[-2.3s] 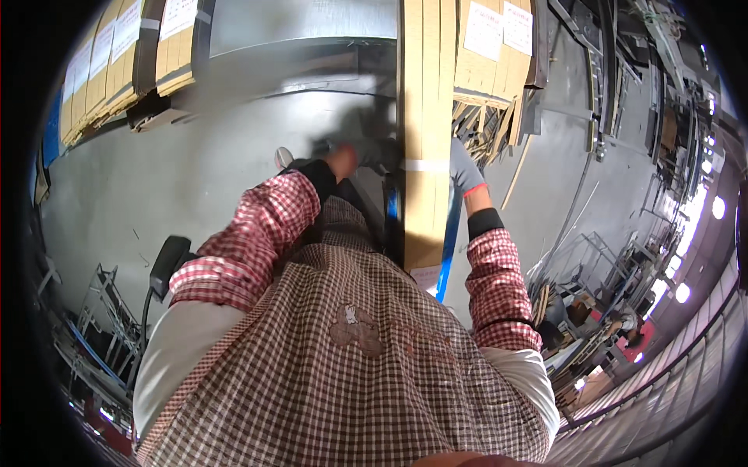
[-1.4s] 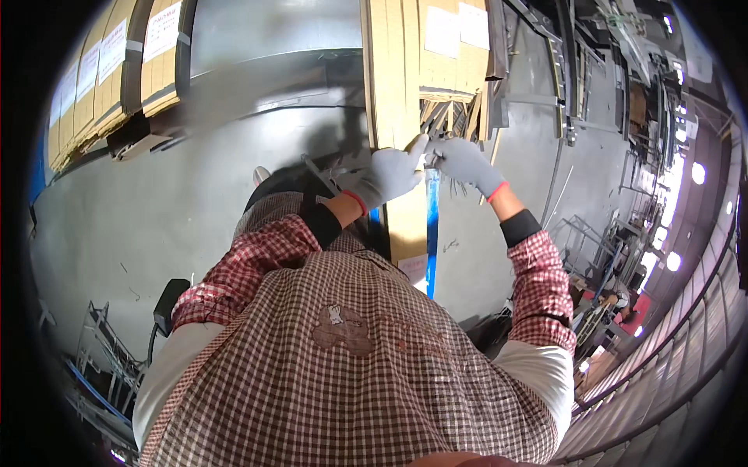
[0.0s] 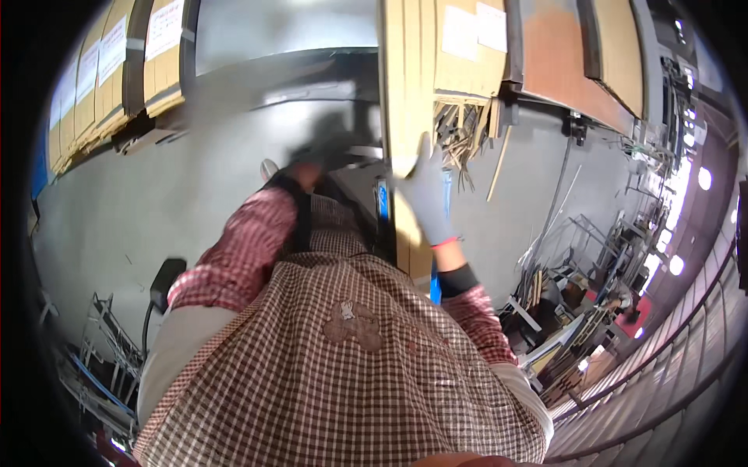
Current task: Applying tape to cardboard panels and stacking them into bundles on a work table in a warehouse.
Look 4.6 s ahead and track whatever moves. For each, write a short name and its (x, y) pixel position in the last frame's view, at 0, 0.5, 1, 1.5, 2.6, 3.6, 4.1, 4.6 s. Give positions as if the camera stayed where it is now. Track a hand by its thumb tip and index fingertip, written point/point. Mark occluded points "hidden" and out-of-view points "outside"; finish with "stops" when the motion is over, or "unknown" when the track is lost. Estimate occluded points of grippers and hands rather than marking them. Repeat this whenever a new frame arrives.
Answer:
bundle of long cardboard panels: (409, 105) (404, 94) (404, 94) (413, 217) (413, 225) (417, 219) (413, 201) outside
roll of tape: (362, 154) (427, 163) hidden hidden (358, 147) (441, 156) hidden hidden
left hand: (361, 160)/(366, 153) (422, 171)/(417, 158) (426, 143)/(422, 130) (401, 183)/(379, 143) (354, 158)/(358, 156) (442, 168)/(448, 151) (394, 144)/(397, 129) (161, 51)/(153, 29)
right hand: (396, 164)/(435, 130) (427, 171)/(431, 155) (448, 147)/(450, 143) (435, 174)/(439, 165) (393, 171)/(431, 130) (450, 154)/(450, 149) (431, 167)/(438, 151) (286, 7)/outside

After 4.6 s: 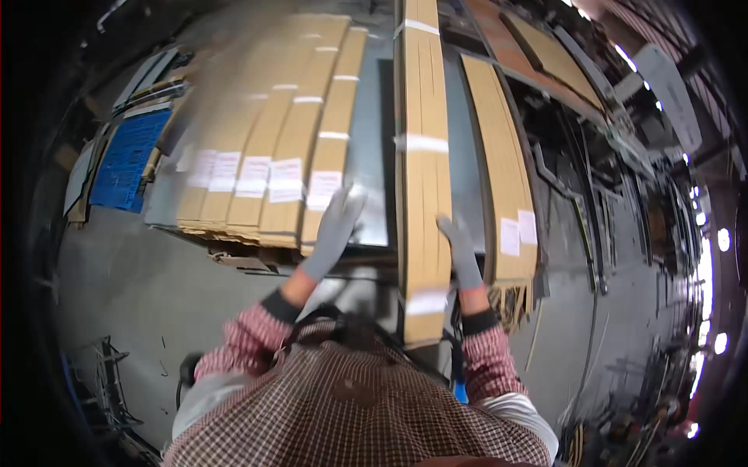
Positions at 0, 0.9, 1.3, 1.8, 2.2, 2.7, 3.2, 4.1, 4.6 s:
bundle of long cardboard panels: (422, 152) (325, 119) stops
roll of tape: hidden (436, 228) (505, 343) (540, 229) (530, 234) (524, 307) (515, 329) (451, 318) (505, 321)
bundle of long cardboard panels: (493, 163) (493, 163) (516, 195) (517, 199) (500, 196) (505, 250) (533, 240) (502, 233) (503, 252)
left hand: (351, 212)/(344, 191) (391, 302)/(392, 287) (494, 256)/(492, 257) (501, 256)/(498, 256) (492, 256)/(491, 257) (492, 339)/(483, 335) (508, 345)/(514, 328) (465, 323)/(466, 324) (504, 329)/(502, 318)
right hand: (432, 220)/(431, 209) (429, 218)/(430, 208) (497, 343)/(504, 335) (524, 236)/(523, 230) (519, 247)/(516, 245) (511, 315)/(510, 312) (502, 350)/(496, 341) (484, 328)/(502, 309) (512, 328)/(516, 314)

